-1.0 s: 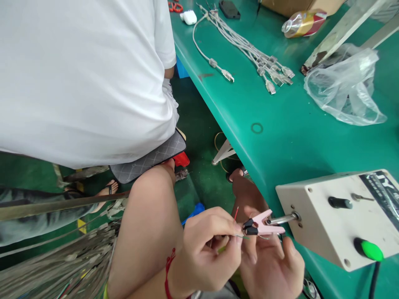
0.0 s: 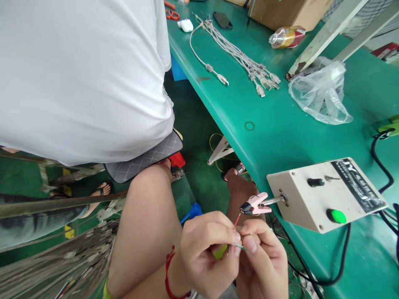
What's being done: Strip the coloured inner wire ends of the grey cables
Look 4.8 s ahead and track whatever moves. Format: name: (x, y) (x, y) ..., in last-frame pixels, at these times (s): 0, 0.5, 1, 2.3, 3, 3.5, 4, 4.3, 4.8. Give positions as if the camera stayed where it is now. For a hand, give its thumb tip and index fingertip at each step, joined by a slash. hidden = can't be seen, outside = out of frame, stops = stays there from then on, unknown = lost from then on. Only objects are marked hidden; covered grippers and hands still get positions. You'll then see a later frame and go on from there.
grey cable with coloured inner wires: (232, 243) (226, 232) (223, 219) (219, 221) (228, 241) (222, 225) (223, 212) stops
left hand: (236, 240)/(242, 247) (234, 227)/(235, 234) (232, 217)/(233, 219) (226, 218)/(228, 221) (237, 240)/(236, 243) (229, 226)/(229, 231) (226, 209)/(230, 215) (228, 210)/(232, 215) (229, 214)/(232, 218)
right hand: (244, 235)/(242, 233) (276, 215)/(249, 194) (279, 199)/(261, 199) (255, 232)/(242, 240) (243, 228)/(239, 230) (269, 209)/(246, 190) (278, 200)/(259, 196) (277, 201)/(258, 194) (278, 210)/(249, 191)

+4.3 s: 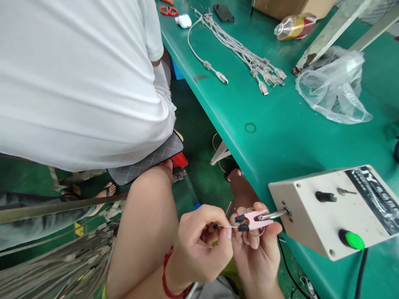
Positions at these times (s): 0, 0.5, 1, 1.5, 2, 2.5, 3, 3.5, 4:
grey cable with coloured inner wires: (218, 227) (217, 230) (210, 230) (209, 240) (219, 258) (214, 231) (224, 227) (227, 228) (211, 231)
left hand: (223, 223)/(227, 231) (225, 228)/(226, 235) (216, 229)/(217, 234) (215, 245)/(219, 247) (225, 255)/(228, 274) (215, 227)/(226, 237) (223, 223)/(236, 234) (226, 226)/(237, 235) (216, 228)/(222, 236)
right hand: (278, 217)/(257, 208) (280, 226)/(249, 200) (256, 228)/(247, 250) (240, 246)/(229, 247) (250, 239)/(231, 225) (278, 221)/(251, 206) (274, 218)/(253, 205) (279, 223)/(245, 200) (258, 220)/(245, 223)

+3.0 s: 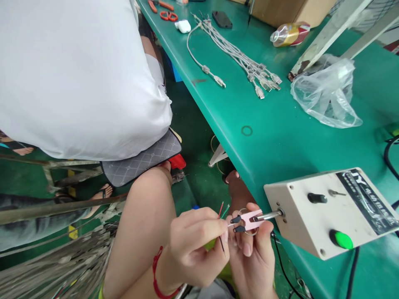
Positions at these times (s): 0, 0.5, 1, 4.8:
grey cable with coloured inner wires: (220, 228) (223, 229) (208, 232) hidden
left hand: (219, 225)/(232, 235) (222, 227)/(233, 236) (213, 229)/(218, 237) unknown
right hand: (269, 219)/(249, 206) (274, 225)/(241, 201) (254, 222)/(241, 224) unknown

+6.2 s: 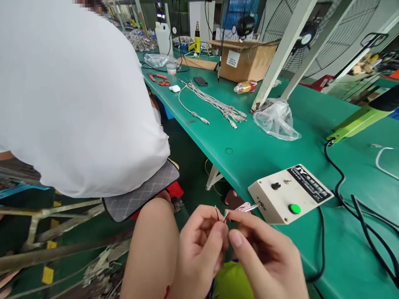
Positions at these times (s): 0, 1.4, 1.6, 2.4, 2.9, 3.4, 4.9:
grey cable with coloured inner wires: (222, 223) (232, 236) (231, 235) (215, 232) (215, 225) (215, 224) (208, 229)
left hand: (220, 217)/(222, 226) (236, 234)/(237, 244) (235, 232)/(232, 243) (218, 224)/(220, 235) (218, 220)/(220, 230) (220, 216)/(219, 228) (211, 222)/(210, 230)
right hand: (232, 229)/(227, 222) (242, 232)/(235, 232) (235, 228)/(234, 233) (256, 219)/(248, 227) (253, 208)/(236, 205) (253, 206)/(241, 204) (224, 239)/(227, 248)

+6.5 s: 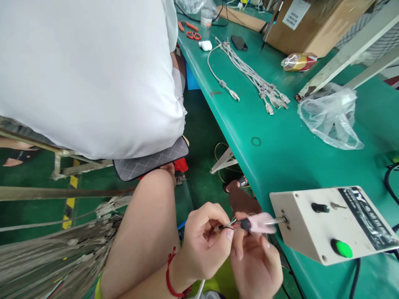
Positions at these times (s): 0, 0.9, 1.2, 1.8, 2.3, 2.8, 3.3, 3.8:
grey cable with coloured inner wires: (223, 227) (228, 251) (235, 257) (221, 235) (223, 222) (224, 226) (214, 239) (224, 246)
left hand: (229, 223)/(226, 232) (237, 256)/(236, 258) (240, 259)/(242, 264) (230, 234)/(229, 245) (231, 227)/(230, 231) (232, 227)/(231, 234) (224, 236)/(221, 244) (230, 243)/(229, 253)
right hand: (265, 233)/(242, 220) (246, 250)/(242, 250) (249, 247)/(244, 249) (277, 227)/(252, 204) (275, 220)/(256, 211) (272, 227)/(245, 207) (237, 257)/(237, 245) (259, 240)/(233, 243)

